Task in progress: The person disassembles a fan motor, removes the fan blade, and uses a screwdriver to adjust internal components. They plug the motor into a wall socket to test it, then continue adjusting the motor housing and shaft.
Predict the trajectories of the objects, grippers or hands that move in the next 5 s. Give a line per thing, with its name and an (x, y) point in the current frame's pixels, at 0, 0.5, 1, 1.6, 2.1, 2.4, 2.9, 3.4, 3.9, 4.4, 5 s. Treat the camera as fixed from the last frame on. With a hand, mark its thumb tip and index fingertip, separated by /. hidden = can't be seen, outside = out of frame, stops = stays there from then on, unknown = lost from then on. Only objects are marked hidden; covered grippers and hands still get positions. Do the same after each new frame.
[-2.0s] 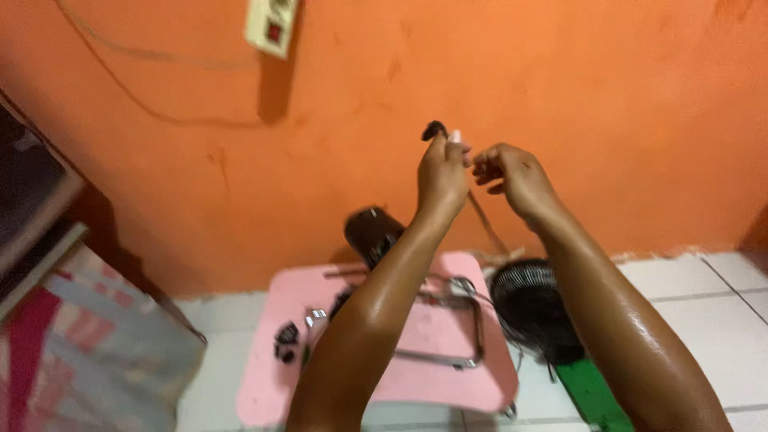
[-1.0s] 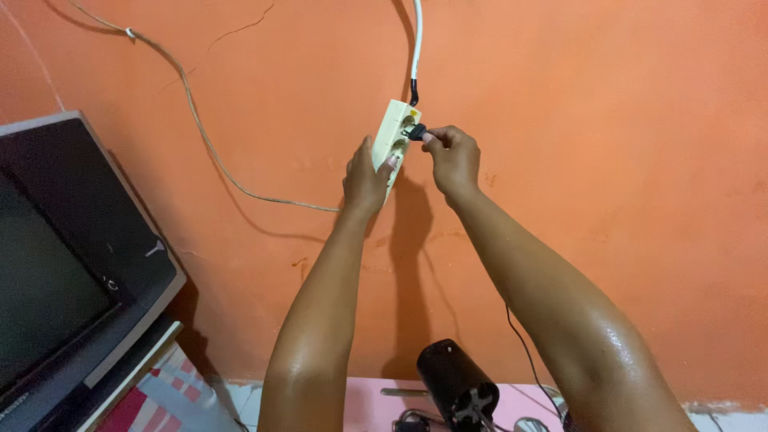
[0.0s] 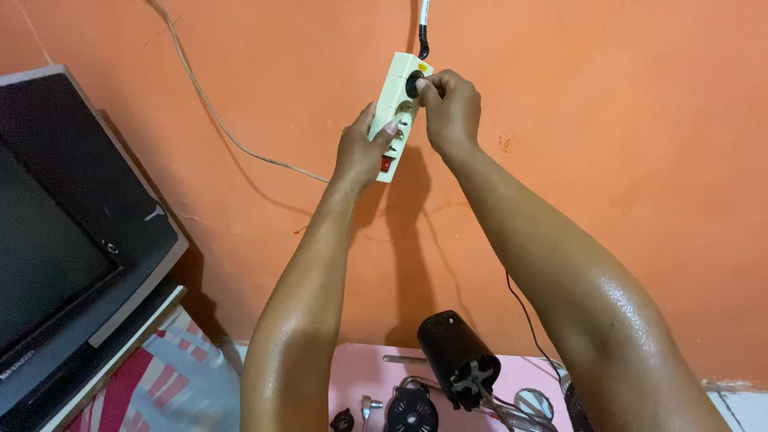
cream power strip: (398, 115) (397, 99) (390, 115) stops
black fan motor on chrome stand: (458, 358) (458, 358) (458, 358) (455, 349) (458, 350) (460, 349) (466, 351) (464, 346) (468, 343) (473, 342) (474, 344)
left hand: (393, 125)/(388, 108) (387, 127)/(363, 101) (402, 208)/(392, 193) (446, 315)/(436, 310) (445, 314)/(436, 312) (448, 309)/(440, 308) (458, 310)/(450, 307) (460, 310)/(454, 305) (464, 308)/(462, 304) (472, 301)/(472, 292) (473, 322)/(476, 299)
right hand: (422, 81)/(422, 91) (432, 104)/(435, 104) (473, 172)/(479, 157) (484, 235)/(493, 218) (478, 236)/(488, 219) (480, 241)/(491, 223) (485, 251)/(495, 232) (479, 237)/(494, 215) (441, 137)/(462, 111) (442, 130)/(455, 93) (468, 157)/(484, 127)

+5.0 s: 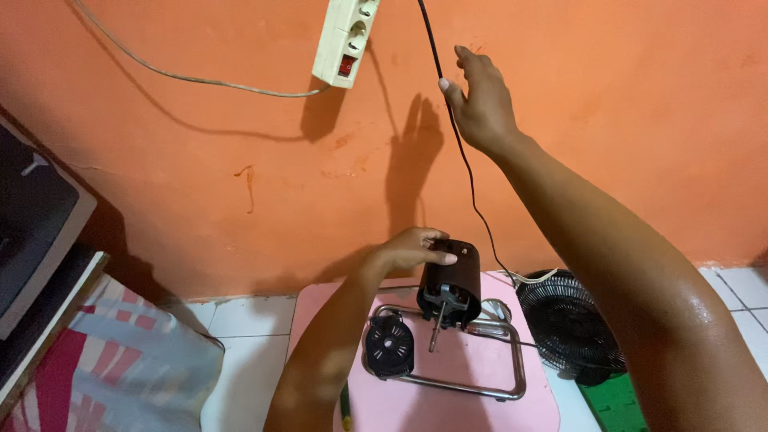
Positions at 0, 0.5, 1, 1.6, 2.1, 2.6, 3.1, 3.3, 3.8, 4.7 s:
black power plug with cord: hidden outside outside (464, 73) (491, 217) (488, 331) hidden hidden hidden hidden
cream power strip: (348, 30) (348, 30) (362, 27) (365, 20) (332, 64) hidden hidden hidden hidden hidden
black fan motor on chrome stand: (450, 282) (448, 291) (448, 291) (448, 291) (448, 291) (448, 291) (441, 291) (442, 295) stops
left hand: (450, 261)/(447, 238) (384, 102)/(359, 82) (354, 38)/(329, 7) (359, 59)/(302, 18) (416, 245)/(412, 228) (379, 318)/(400, 303) (384, 320)/(404, 297) (385, 321)/(408, 295) (389, 321)/(407, 298) (418, 345)/(392, 312)
right hand: (446, 83)/(461, 46) (415, 13)/outside (410, 13)/(409, 12) (503, 62)/(498, 67) (516, 219)/(508, 220) (502, 314)/(497, 314) (499, 303)/(496, 291) (484, 305)/(476, 292) (482, 301)/(470, 301) (481, 289)/(482, 276)

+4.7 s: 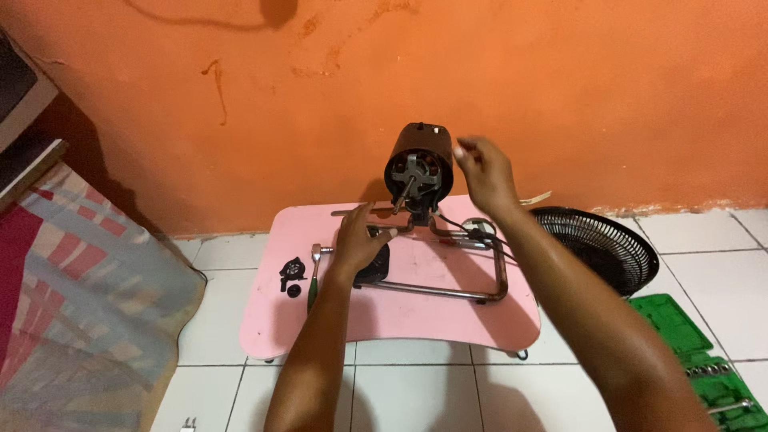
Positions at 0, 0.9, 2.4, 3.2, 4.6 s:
black vented motor cover: (374, 262) (374, 262) (374, 262) (374, 262) (319, 225)
left hand: (394, 230)/(368, 200) (402, 222)/(387, 189) (398, 185)/(395, 166) (386, 187)/(384, 174) (341, 219)/(318, 204)
right hand: (457, 150)/(460, 142) (428, 124)/(439, 118) (445, 180)/(445, 154) (446, 178)/(449, 155) (454, 172)/(454, 154)

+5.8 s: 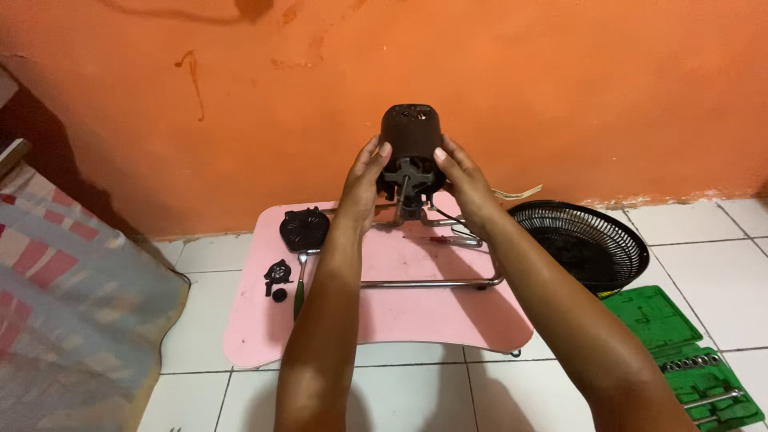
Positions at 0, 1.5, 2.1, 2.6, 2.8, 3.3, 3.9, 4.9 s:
black fan motor on chrome stand: (412, 151) (417, 153) (418, 159) (413, 157) (413, 159) (414, 162) (416, 167) (415, 168)
left hand: (385, 146)/(380, 137) (389, 242)/(384, 228) (420, 232)/(409, 208) (411, 220)/(409, 210) (408, 219)/(409, 210) (409, 221)/(410, 211) (411, 223)/(413, 208) (405, 206)/(415, 198)
right hand: (440, 150)/(439, 136) (455, 230)/(462, 230) (396, 133)/(417, 126) (401, 145)/(426, 119) (402, 150)/(426, 117) (403, 159)/(435, 121) (393, 137)/(404, 146) (397, 161)/(421, 125)

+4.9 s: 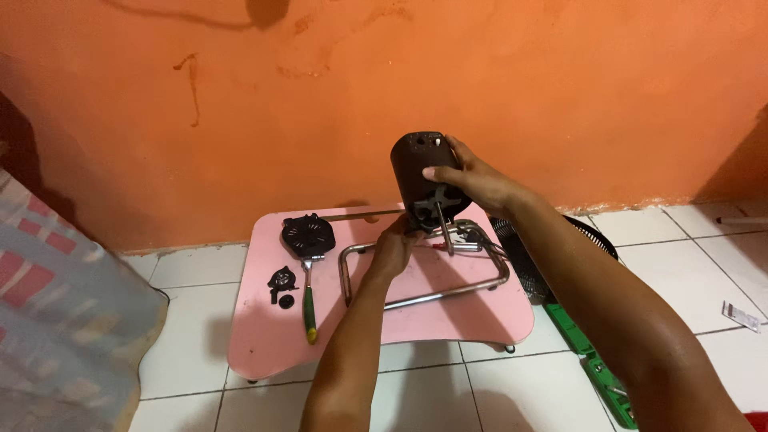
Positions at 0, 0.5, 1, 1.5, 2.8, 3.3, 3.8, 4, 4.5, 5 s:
left hand: (413, 217)/(422, 209) (416, 236)/(422, 218) (393, 215)/(390, 195) (426, 185)/(393, 157) (430, 188)/(398, 157) (419, 193)/(396, 163) (416, 186)/(396, 158) (420, 183)/(400, 156) (426, 185)/(401, 156) (425, 193)/(403, 159)
right hand: (427, 174)/(441, 139) (433, 147)/(432, 144) (478, 171)/(460, 173) (471, 169)/(457, 157) (479, 202)/(465, 153) (479, 197)/(467, 153) (480, 198)/(467, 151) (481, 195)/(467, 150) stops

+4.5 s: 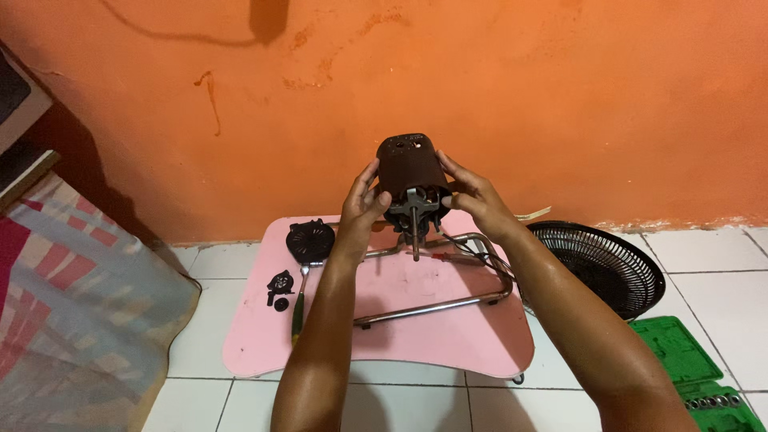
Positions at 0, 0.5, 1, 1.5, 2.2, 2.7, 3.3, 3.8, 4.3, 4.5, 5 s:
left hand: (387, 195)/(376, 164) (386, 202)/(378, 168) (391, 203)/(379, 169) (424, 178)/(379, 139) (404, 199)/(394, 141) (410, 189)/(401, 137) (383, 213)/(378, 183) (370, 223)/(375, 194) (384, 230)/(375, 193) (390, 231)/(372, 189) (389, 223)/(372, 183)
right hand: (452, 203)/(441, 155) (450, 206)/(440, 155) (456, 202)/(444, 158) (443, 258)/(418, 224) (421, 242)/(411, 232) (424, 243)/(419, 235) (440, 248)/(446, 244) (448, 220)/(450, 214) (430, 224)/(440, 176) (424, 222)/(440, 170) (426, 218)/(444, 172)

